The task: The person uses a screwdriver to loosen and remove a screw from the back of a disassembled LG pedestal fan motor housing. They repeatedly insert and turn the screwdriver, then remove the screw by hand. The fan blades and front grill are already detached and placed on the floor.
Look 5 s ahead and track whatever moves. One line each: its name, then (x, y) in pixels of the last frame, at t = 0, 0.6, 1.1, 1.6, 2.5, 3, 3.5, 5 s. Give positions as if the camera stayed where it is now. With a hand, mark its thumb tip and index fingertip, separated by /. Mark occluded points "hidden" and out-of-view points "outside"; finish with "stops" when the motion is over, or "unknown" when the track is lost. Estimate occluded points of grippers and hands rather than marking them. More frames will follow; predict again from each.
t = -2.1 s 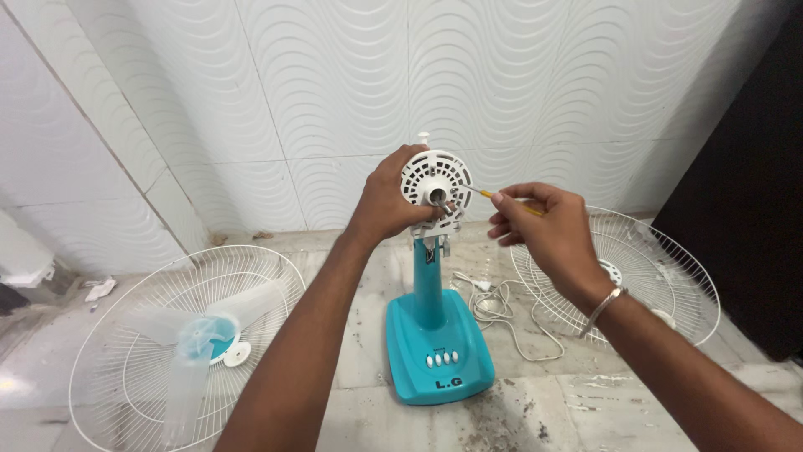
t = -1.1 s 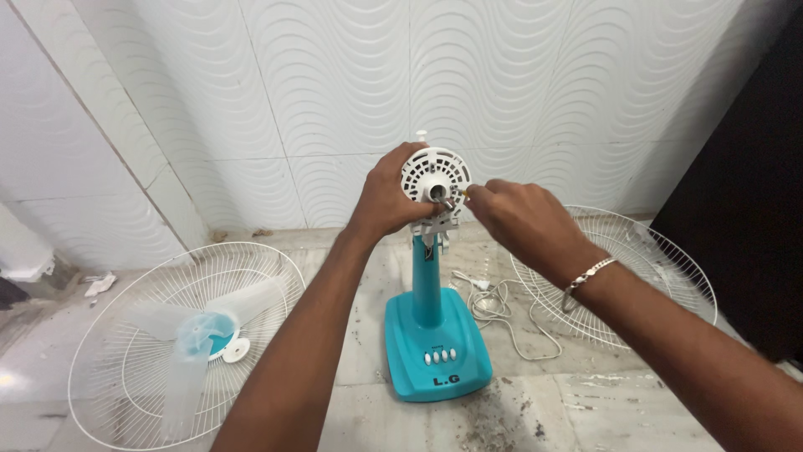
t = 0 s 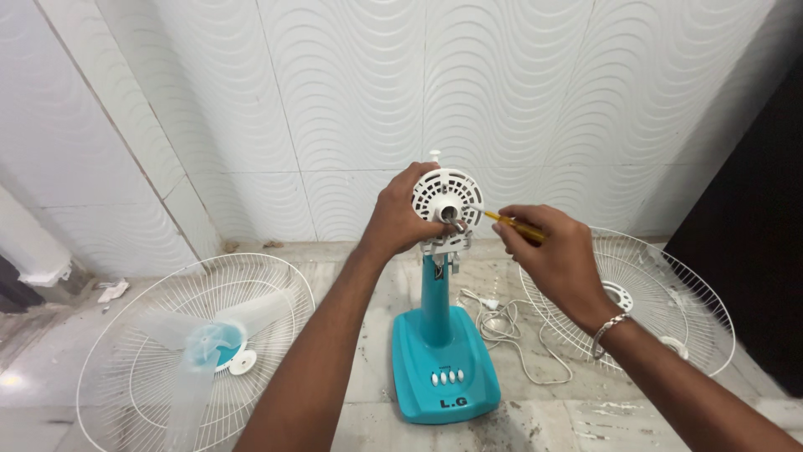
yellow-handled screwdriver: (508, 222) (495, 223) (497, 223) (493, 221) (482, 218) (502, 228) (497, 227) (491, 224)
right hand: (499, 230)/(503, 213) (494, 235)/(494, 218) (495, 236)/(496, 220) (493, 234)/(496, 220) (481, 217)/(482, 242) (500, 240)/(502, 221) (494, 237)/(492, 221) (493, 236)/(490, 219)

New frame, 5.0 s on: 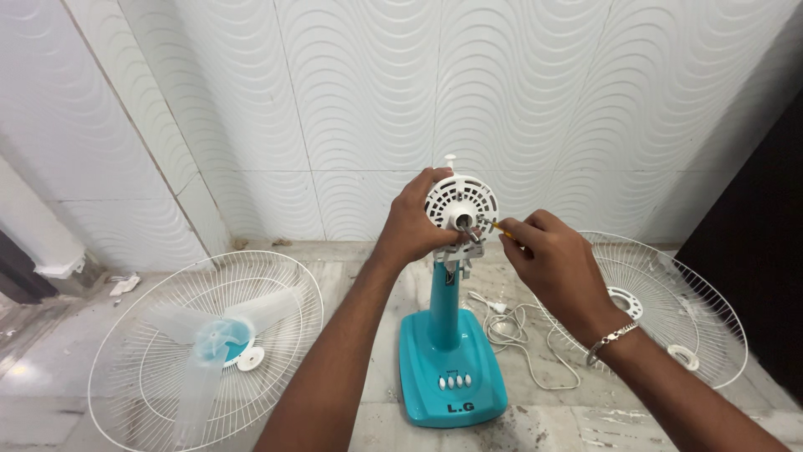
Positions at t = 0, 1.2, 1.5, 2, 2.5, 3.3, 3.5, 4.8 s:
yellow-handled screwdriver: (503, 231) (498, 230) (497, 232) (505, 237) (499, 235) (511, 247) (516, 280) (588, 412)
left hand: (467, 239)/(451, 178) (465, 237)/(449, 175) (465, 240)/(447, 179) (466, 240)/(449, 177) (466, 241)/(449, 177) (473, 244)/(454, 182) (478, 242)/(455, 182) (489, 245)/(460, 182)
right hand: (504, 243)/(501, 226) (498, 228)/(497, 245) (502, 234)/(504, 244) (499, 243)/(518, 243) (497, 231)/(515, 244) (518, 243)/(521, 253) (524, 280)/(523, 300) (587, 422)/(600, 419)

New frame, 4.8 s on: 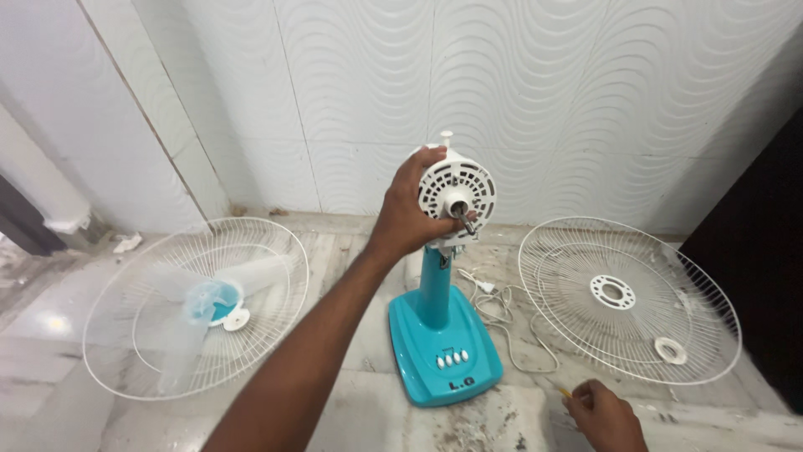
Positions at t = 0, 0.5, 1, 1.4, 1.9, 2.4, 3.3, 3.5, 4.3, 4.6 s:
yellow-handled screwdriver: (566, 393) (574, 406) (585, 424) stops
left hand: (470, 221)/(443, 154) (470, 220)/(443, 155) (466, 225)/(449, 157) (462, 227)/(451, 158) (460, 226)/(452, 153) (467, 223)/(454, 153) (447, 259)/(453, 153) (449, 251)/(449, 148) stops
right hand: (566, 402)/(580, 400) (567, 413)/(584, 411) (561, 399)/(574, 403) (578, 400)/(591, 402) (713, 423)/(723, 426) (667, 418)/(673, 414) (619, 378)/(628, 378) (594, 379)/(599, 376) (548, 379)/(553, 371) (572, 366)/(566, 358)

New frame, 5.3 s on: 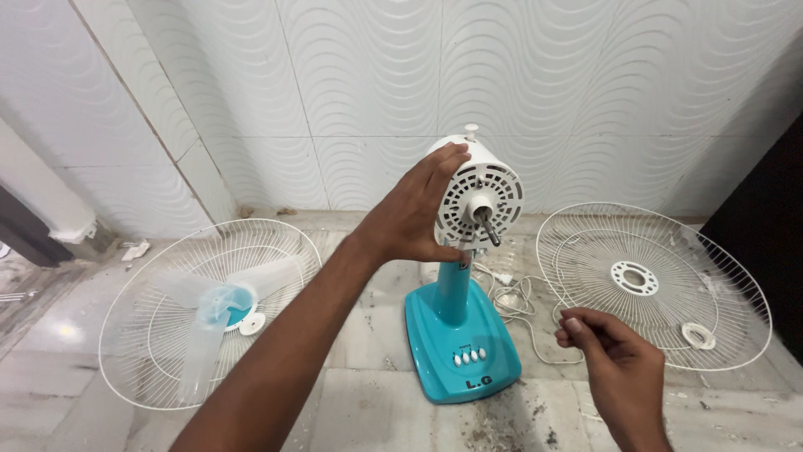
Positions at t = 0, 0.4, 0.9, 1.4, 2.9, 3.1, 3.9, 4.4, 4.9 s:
white motor housing of the teal fan: (477, 193) (475, 197) (474, 190) (473, 186) (470, 180) stops
small metal screw: (561, 321) (481, 261) (484, 210) (489, 202) (513, 213) (502, 185) (463, 186) stops
left hand: (464, 261)/(467, 156) (464, 255)/(465, 150) (457, 241)/(468, 147) (461, 236)/(468, 141) (462, 231)/(460, 139) (461, 231)/(467, 147) (468, 233)/(474, 147) stops
right hand: (573, 325)/(566, 312) (494, 266)/(509, 246) (487, 222)/(490, 210) (497, 212)/(496, 201) (516, 221)/(526, 203) (507, 195)/(512, 180) (468, 200)/(469, 189) stops

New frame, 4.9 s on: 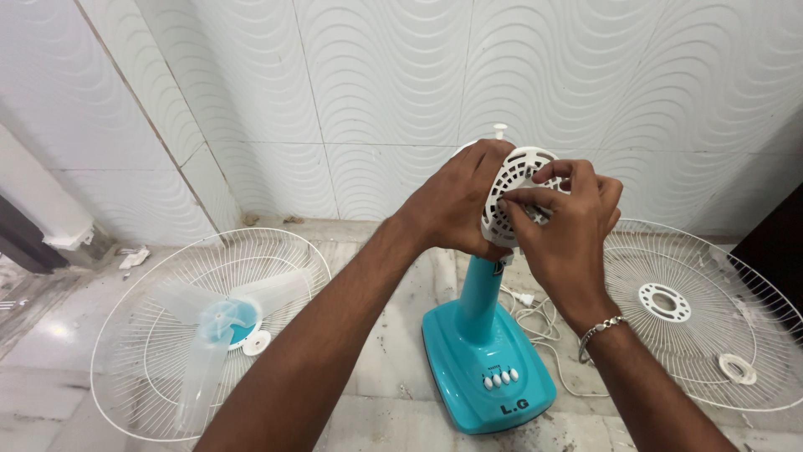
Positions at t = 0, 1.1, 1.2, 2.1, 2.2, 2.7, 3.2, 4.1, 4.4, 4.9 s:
left hand: (507, 250)/(519, 158) (505, 252)/(518, 159) (506, 249)/(520, 160) (507, 253)/(519, 153) (507, 253)/(521, 154) (509, 252)/(533, 143) stops
right hand: (506, 213)/(509, 198) (504, 212)/(510, 200) (505, 212)/(511, 201) (537, 216)/(539, 202) (541, 221)/(543, 209) (553, 226)/(550, 212) (553, 227)/(528, 200) (553, 233)/(516, 213) (558, 238)/(513, 211) (560, 239)/(513, 212)

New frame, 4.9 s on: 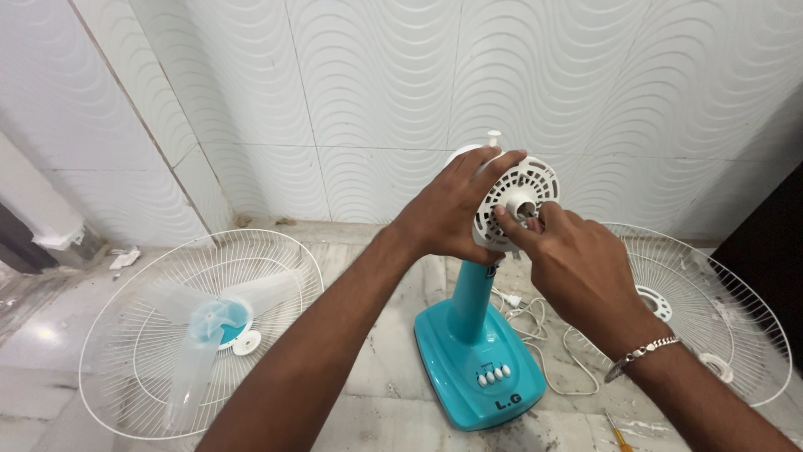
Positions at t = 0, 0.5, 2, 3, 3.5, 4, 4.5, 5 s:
yellow-handled screwdriver: (621, 438) (621, 438) (618, 443) (630, 392) (655, 282) (557, 246) (559, 243) (566, 242)
right hand: (545, 241)/(501, 215) (538, 239)/(497, 212) outside/(632, 451) (636, 418)/(641, 406) (654, 303)/(663, 274) (557, 264)/(563, 240) (557, 260)/(565, 238) (559, 257)/(563, 238)

